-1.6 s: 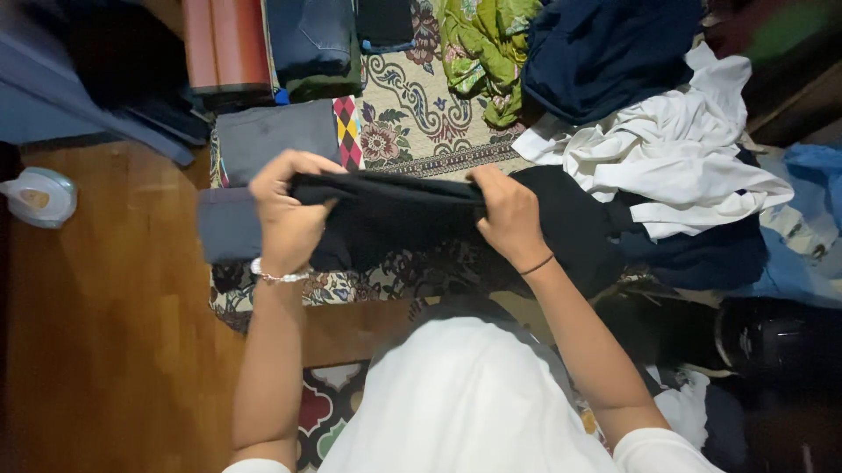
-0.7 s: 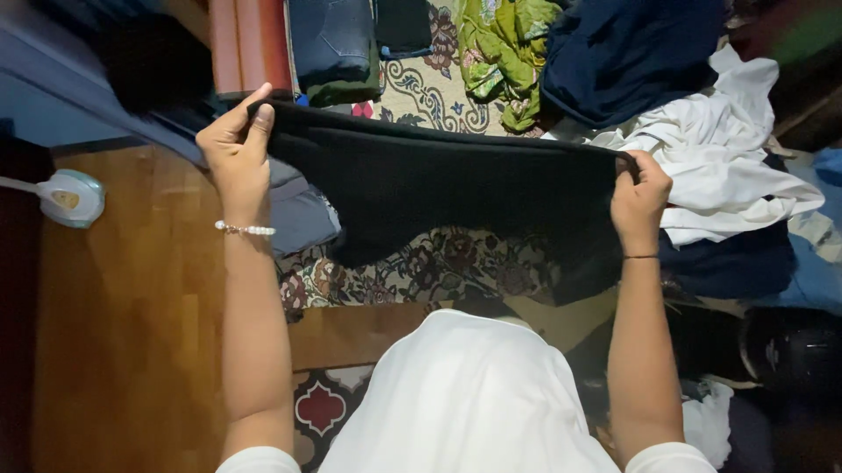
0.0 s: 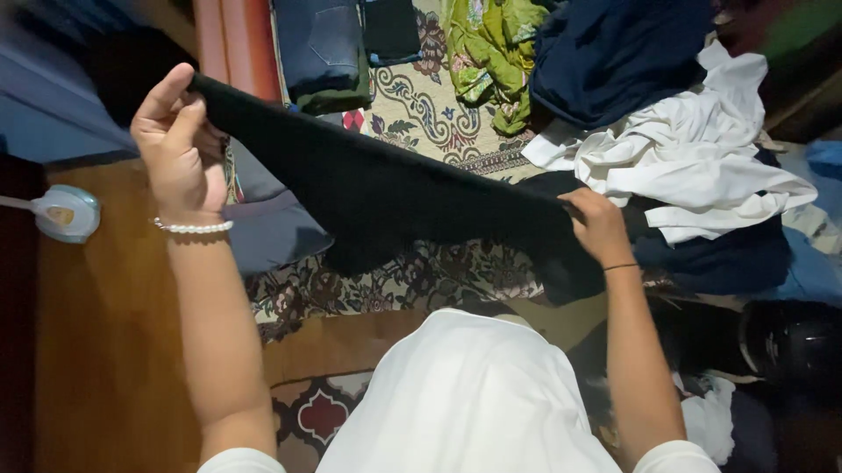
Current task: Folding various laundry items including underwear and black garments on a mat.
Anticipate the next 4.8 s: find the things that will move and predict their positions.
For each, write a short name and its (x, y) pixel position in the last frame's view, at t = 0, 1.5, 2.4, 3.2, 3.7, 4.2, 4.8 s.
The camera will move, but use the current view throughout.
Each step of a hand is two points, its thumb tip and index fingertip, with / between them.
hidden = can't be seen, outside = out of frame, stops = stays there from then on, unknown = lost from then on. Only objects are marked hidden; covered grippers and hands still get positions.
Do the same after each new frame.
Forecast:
black garment: (401, 191) (464, 147) (536, 170) (514, 223) (556, 221) (532, 199) (492, 235)
left hand: (199, 98)/(185, 70) (110, 85)/(119, 49) (314, 264)/(329, 247) (348, 295)/(366, 278) (451, 255)/(441, 224) (355, 252)/(358, 233) (313, 284)/(301, 231)
right hand: (573, 212)/(562, 198) (820, 150)/(821, 133) (838, 283)/(829, 261) (616, 277)/(634, 248) (443, 269)/(421, 244) (631, 96)/(608, 91) (545, 197)/(501, 197)

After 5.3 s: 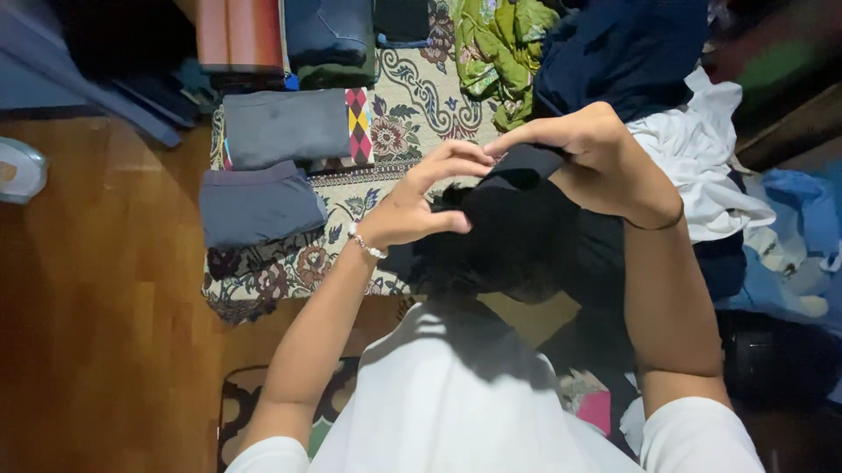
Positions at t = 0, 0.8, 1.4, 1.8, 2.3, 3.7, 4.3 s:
black garment: (520, 230) (545, 189) (562, 195) (553, 216) (549, 236) (505, 236) (518, 228)
left hand: (473, 221)/(487, 177) (437, 164)/(439, 158) (437, 165)/(471, 153) (469, 213)/(487, 198) (459, 252)/(471, 241) (409, 255)/(410, 232) (421, 216)/(414, 205)
right hand: (538, 165)/(499, 146) (668, 71)/(670, 116) (678, 95)/(661, 111) (593, 140)/(577, 128) (540, 287)/(558, 281) (566, 225)/(558, 222) (581, 160)/(590, 154)

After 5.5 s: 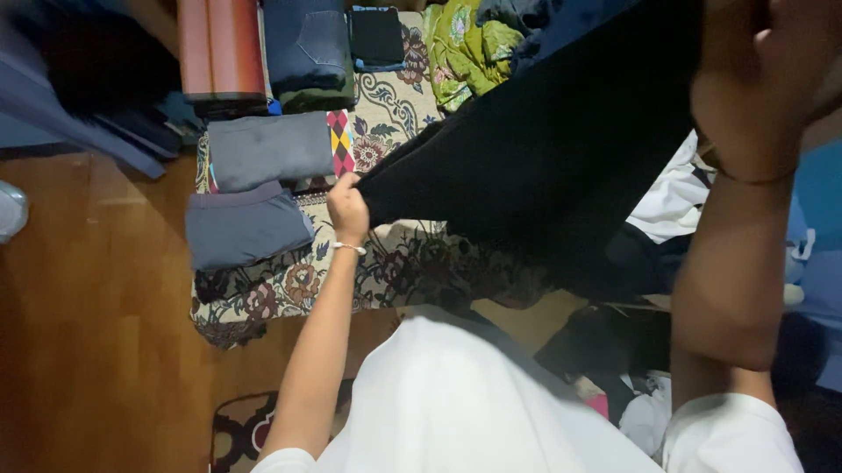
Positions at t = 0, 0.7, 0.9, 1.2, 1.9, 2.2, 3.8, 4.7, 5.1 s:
black garment: (546, 158) (478, 270) (457, 227) (450, 7) (419, 120) (453, 230) outside (442, 275) (458, 211)
left hand: (354, 188)/(359, 181) (244, 307)/(249, 299) (229, 227)/(237, 213) outside (193, 277)/(198, 263) (290, 381)/(304, 355) outside (172, 360)/(181, 334) (288, 285)/(287, 263)
right hand: (724, 30)/(725, 28) (651, 249)/(634, 231) (568, 121)/(562, 118) outside (698, 181)/(685, 177) (655, 302)/(648, 294) outside (650, 402)/(644, 396) (570, 294)/(563, 293)

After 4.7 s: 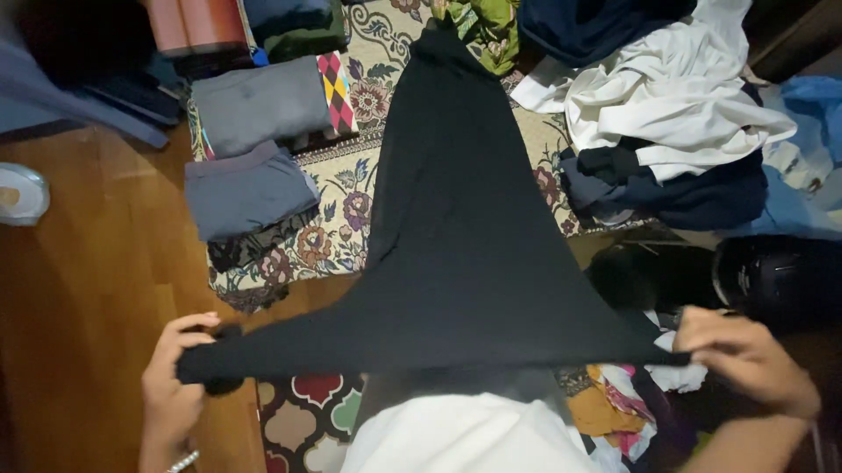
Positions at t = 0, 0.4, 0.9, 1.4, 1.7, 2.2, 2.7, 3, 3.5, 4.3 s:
black garment: (454, 250) (466, 179) (482, 89) (473, 128) (467, 151) (476, 131) (469, 137) (476, 139) (474, 145) (477, 131)
navy blue garment: (592, 26) (592, 26) (592, 26) outside outside outside outside (712, 17) outside outside
green floral cloth: (484, 26) (484, 26) (484, 26) (484, 26) (484, 26) outside (705, 70) (640, 115) (679, 123) (679, 123)
crumpled gray garment: outside outside outside outside outside outside outside (801, 66) (834, 25) hidden
pink patterned cloth: hidden hidden hidden hidden hidden outside outside outside outside (830, 4)
beige satin cloth: hidden hidden hidden hidden hidden hidden outside (672, 57) (667, 2) (667, 2)
left hand: (211, 361)/(213, 338) (305, 277)/(302, 256) (407, 109)/(408, 73) (439, 192)/(426, 192) (436, 226)/(427, 217) (428, 205)/(417, 201) (407, 211)/(400, 214) (412, 211)/(404, 215) (408, 229)/(403, 227) (416, 207)/(410, 208)
right hand: (689, 353)/(682, 348) (597, 249)/(588, 248) (524, 117)/(519, 117) outside outside outside outside (718, 135)/(769, 123) (532, 30)/outside (805, 42)/(834, 33)

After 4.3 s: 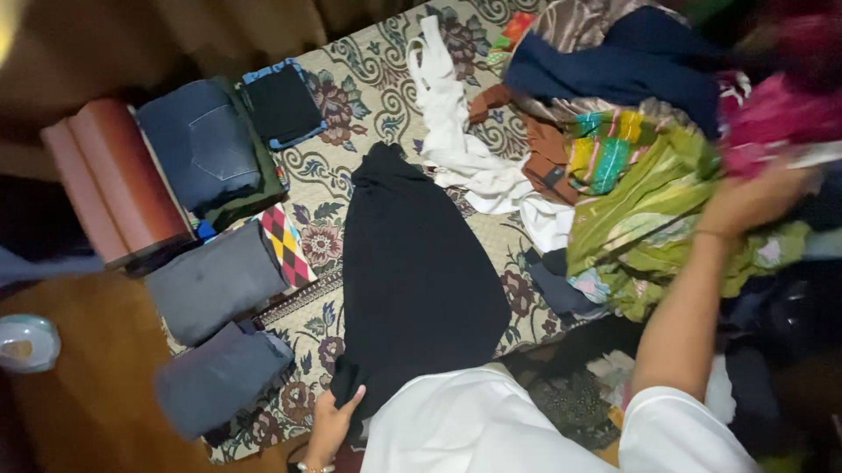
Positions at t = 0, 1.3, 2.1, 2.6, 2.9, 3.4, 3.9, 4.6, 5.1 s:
black garment: (418, 276) (421, 273) (418, 287) (407, 324) (377, 360) (341, 462) outside (376, 142) (191, 300)
pink patterned cloth: (776, 118) (677, 176) stops
small white garment: (460, 145) (451, 120) (762, 175) (717, 334) stops
left hand: (363, 390)/(360, 384) (374, 397)/(373, 391) (378, 403)/(374, 397) (387, 414)/(387, 396) (364, 439)/(371, 418) (128, 465)/(114, 445) outside outside outside
right hand: (754, 159)/(785, 147) (452, 174)/(473, 107) (721, 210)/(798, 193) (396, 422)/(360, 360) (368, 431)/(364, 421) outside/(633, 470) outside unknown

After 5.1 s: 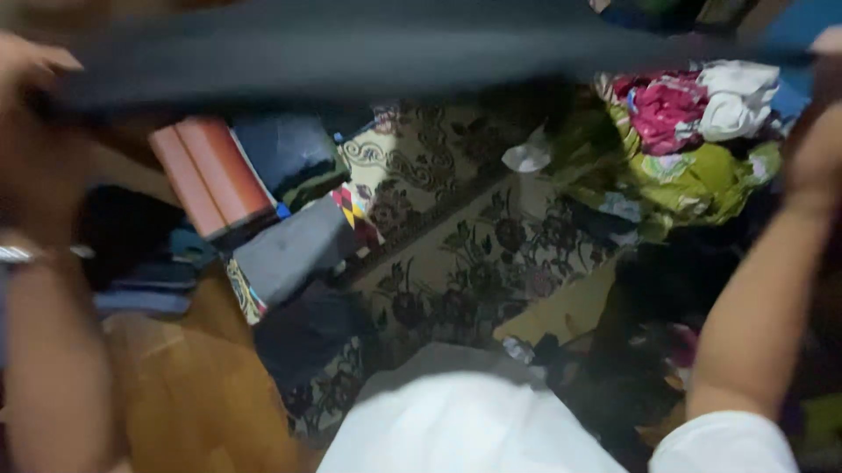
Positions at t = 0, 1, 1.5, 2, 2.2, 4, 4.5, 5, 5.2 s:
black garment: (408, 46) (453, 230) (435, 84) (415, 72) (424, 136) hidden (423, 175) (427, 199) (423, 198)
left hand: (100, 81)/(91, 87) (272, 376)/(286, 363) (165, 83)/(165, 60) unknown
right hand: (777, 95)/(764, 101) (591, 380)/(593, 381) (658, 21)/(644, 21) (771, 145)/(758, 146) (662, 226)/(653, 225) (741, 28)/(733, 11) (563, 254)/(559, 248) (533, 314)/(531, 306) (533, 324)/(523, 311)

